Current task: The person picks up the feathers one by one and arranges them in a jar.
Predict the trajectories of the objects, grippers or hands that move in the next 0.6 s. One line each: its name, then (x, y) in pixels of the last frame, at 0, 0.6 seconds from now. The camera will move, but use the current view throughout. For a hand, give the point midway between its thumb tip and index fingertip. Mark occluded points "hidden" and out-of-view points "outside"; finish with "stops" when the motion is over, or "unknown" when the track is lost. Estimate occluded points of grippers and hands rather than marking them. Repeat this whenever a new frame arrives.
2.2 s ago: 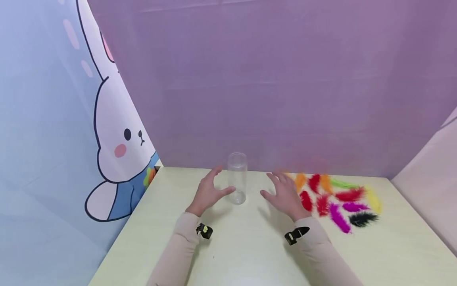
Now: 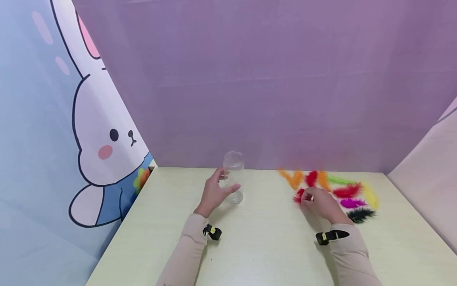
right hand: (301, 203) (303, 190)

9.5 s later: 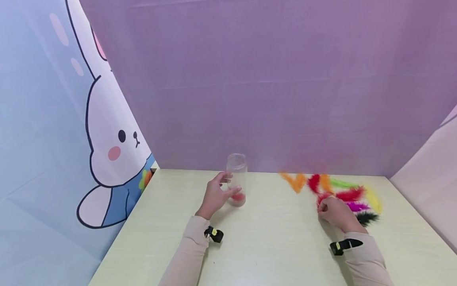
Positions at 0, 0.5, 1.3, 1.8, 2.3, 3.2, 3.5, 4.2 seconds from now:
long red feather: (323, 199) (323, 199) (317, 177) (308, 181) (303, 181) (295, 178) (293, 176) (282, 161)
right hand: (320, 215) (322, 206) (326, 188) (320, 187) (314, 185) (308, 182) (306, 180) (297, 164)

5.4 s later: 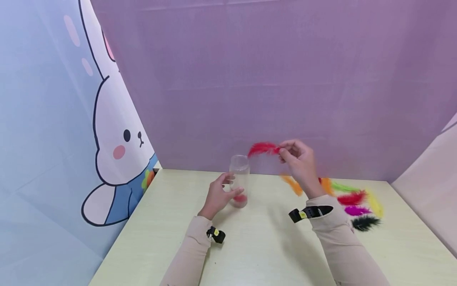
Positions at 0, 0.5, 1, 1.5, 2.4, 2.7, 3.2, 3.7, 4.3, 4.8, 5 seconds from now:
long red feather: (263, 149) (254, 153) (249, 159) (244, 160) (238, 191) stops
right hand: (278, 148) (268, 151) (259, 154) (255, 155) (254, 160) (259, 166) (278, 182) (308, 188) (321, 190) (307, 192) (303, 194)

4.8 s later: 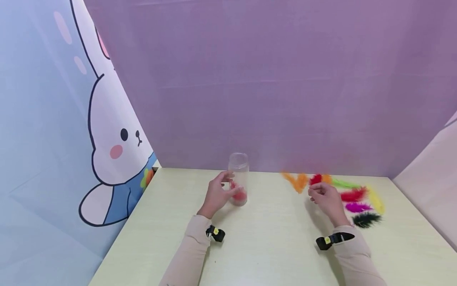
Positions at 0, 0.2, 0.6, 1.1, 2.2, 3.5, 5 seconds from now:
slim orange feather: (291, 180) (291, 180) (291, 180) (290, 179) (290, 179) (287, 166) (271, 152)
right hand: (308, 190) (303, 192) (299, 195) (298, 197) (302, 188) (302, 169) (292, 150)

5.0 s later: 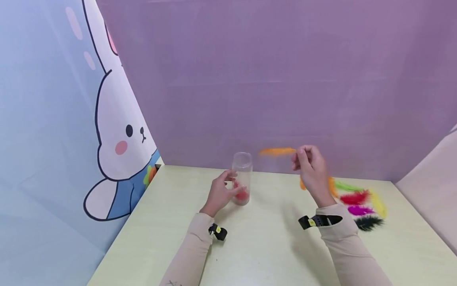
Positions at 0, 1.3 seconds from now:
slim orange feather: (276, 152) (259, 153)
right hand: (297, 151) (274, 149)

